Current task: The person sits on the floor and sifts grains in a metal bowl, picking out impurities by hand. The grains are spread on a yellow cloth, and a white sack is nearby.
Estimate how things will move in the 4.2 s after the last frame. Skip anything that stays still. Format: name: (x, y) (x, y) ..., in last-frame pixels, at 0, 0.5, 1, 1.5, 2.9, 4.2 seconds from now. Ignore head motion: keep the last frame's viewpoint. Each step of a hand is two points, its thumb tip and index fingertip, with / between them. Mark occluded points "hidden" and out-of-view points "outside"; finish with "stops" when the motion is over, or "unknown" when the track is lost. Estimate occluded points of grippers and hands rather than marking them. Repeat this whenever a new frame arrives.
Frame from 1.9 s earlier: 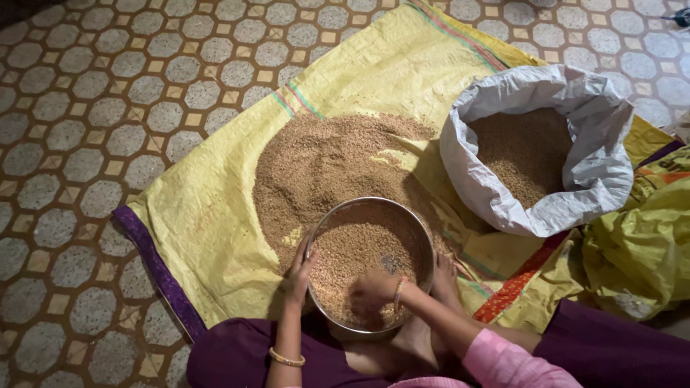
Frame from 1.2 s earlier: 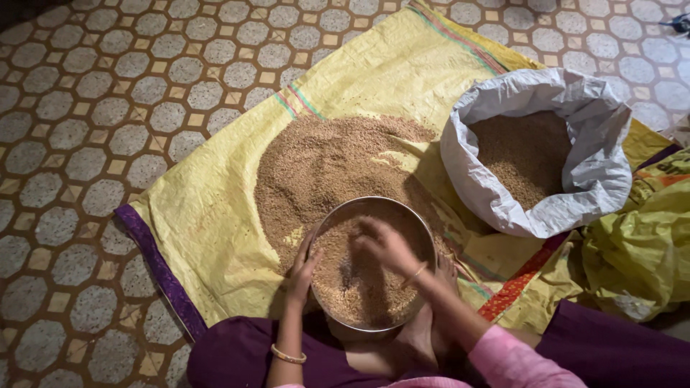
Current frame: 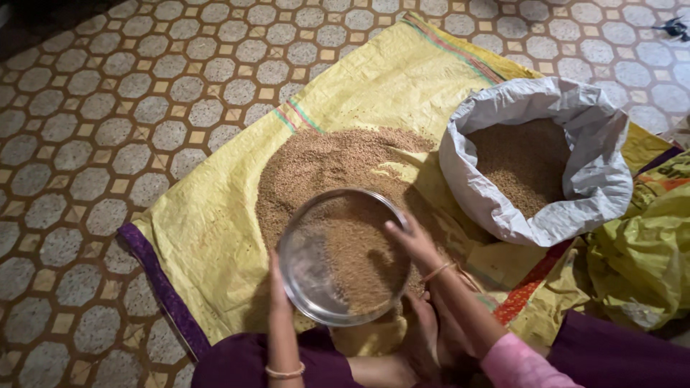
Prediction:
round metal sieve bowl: (345, 258) (379, 262) (377, 263) (382, 265) stops
left hand: (272, 252)/(292, 245) (330, 264)/(316, 245) (322, 259)/(316, 240) (325, 261)/(319, 240) stops
right hand: (390, 224)/(393, 218) (413, 228)/(416, 219) (415, 209)/(415, 204) (356, 277)/(351, 272) (394, 228)/(399, 226) (333, 278)/(330, 241)

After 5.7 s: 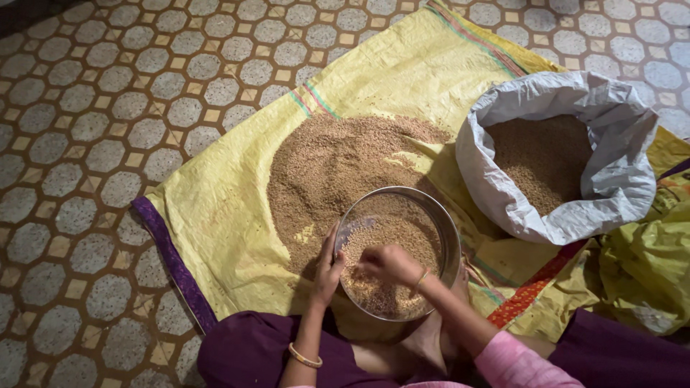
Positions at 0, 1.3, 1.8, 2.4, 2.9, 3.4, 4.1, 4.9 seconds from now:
left hand: (343, 250)/(336, 223) (341, 248)/(335, 222) (349, 255)/(334, 222) (350, 262)/(336, 225) stops
right hand: (361, 266)/(363, 264) (416, 222)/(416, 221) (379, 237)/(378, 232) (389, 210)/(384, 204) (389, 287)/(389, 296) (356, 257)/(356, 251) (359, 255)/(366, 247) (365, 255)/(371, 252)

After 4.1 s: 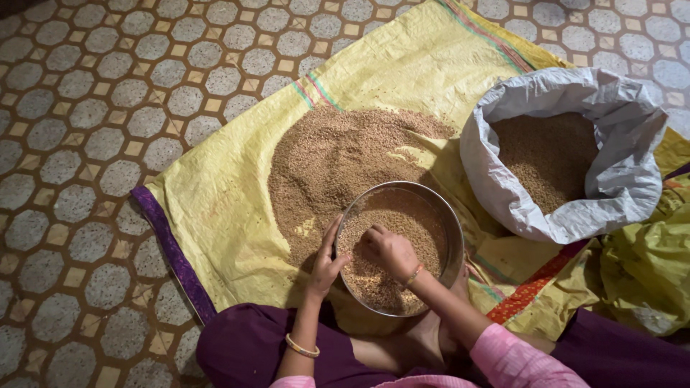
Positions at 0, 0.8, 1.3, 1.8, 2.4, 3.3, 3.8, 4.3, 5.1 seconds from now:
right hand: (361, 248)/(367, 240) (366, 248)/(373, 245) (385, 229)/(386, 229) (358, 246)/(366, 244) (381, 235)/(381, 232) (364, 242)/(366, 237) (359, 241)/(368, 243) (405, 221)/(406, 223) (393, 233)/(389, 227)

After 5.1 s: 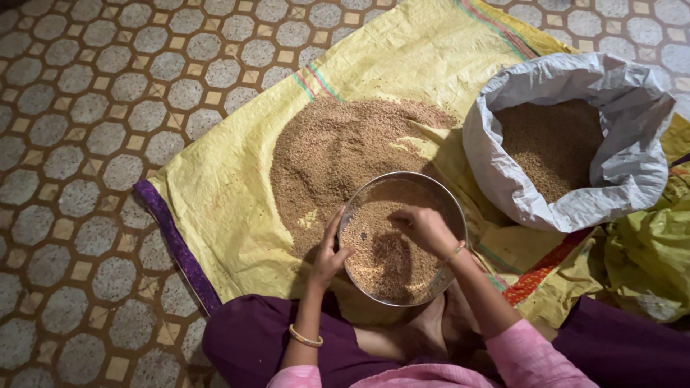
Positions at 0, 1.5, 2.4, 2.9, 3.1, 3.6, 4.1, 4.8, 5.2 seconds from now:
left hand: (353, 250)/(341, 208) (349, 252)/(336, 211) (348, 255)/(338, 212) (340, 239)/(330, 211) (356, 238)/(348, 212) (442, 266)/(434, 255) (379, 241)/(364, 216) (409, 234)/(390, 201) (393, 267)/(397, 266)
right hand: (393, 224)/(389, 218) (385, 221)/(383, 209) (434, 189)/(438, 181) (431, 197)/(431, 189) stops

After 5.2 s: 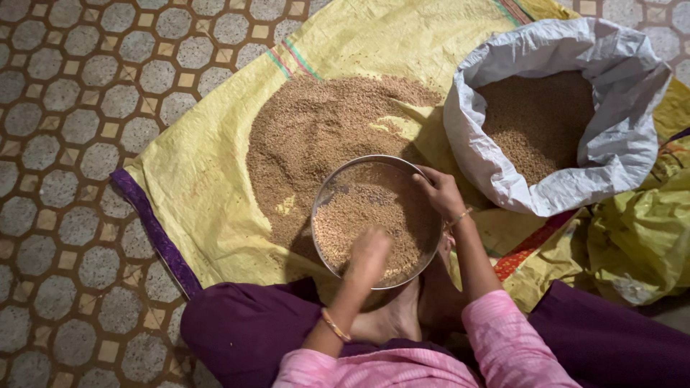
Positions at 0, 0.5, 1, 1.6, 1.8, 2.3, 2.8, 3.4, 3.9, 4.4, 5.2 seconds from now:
left hand: (377, 250)/(382, 249) (340, 218)/(346, 202) (354, 222)/(357, 194) (359, 226)/(355, 217) (378, 251)/(379, 252) (378, 251)/(382, 249) (391, 258)/(394, 260) (405, 252)/(409, 255) (393, 241)/(397, 237) (367, 220)/(367, 221) (350, 218)/(362, 210)

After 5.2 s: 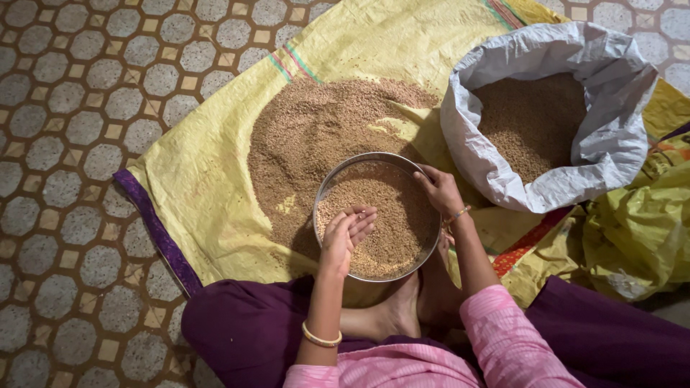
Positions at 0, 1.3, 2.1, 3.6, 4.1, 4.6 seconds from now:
round metal sieve bowl: (378, 217) (380, 216) (376, 217) (609, 67) (618, 70) (585, 74)
left hand: (352, 215)/(364, 207) (325, 210)/(319, 195) (326, 215)/(319, 193) (316, 213)/(320, 196) (324, 217)/(333, 205) (325, 217)/(331, 210)
right hand: (415, 174)/(419, 166) (419, 173)/(422, 164) (324, 236)/(321, 222) (583, 148)/(616, 138) (578, 142)/(645, 141) (561, 148)/(637, 141)

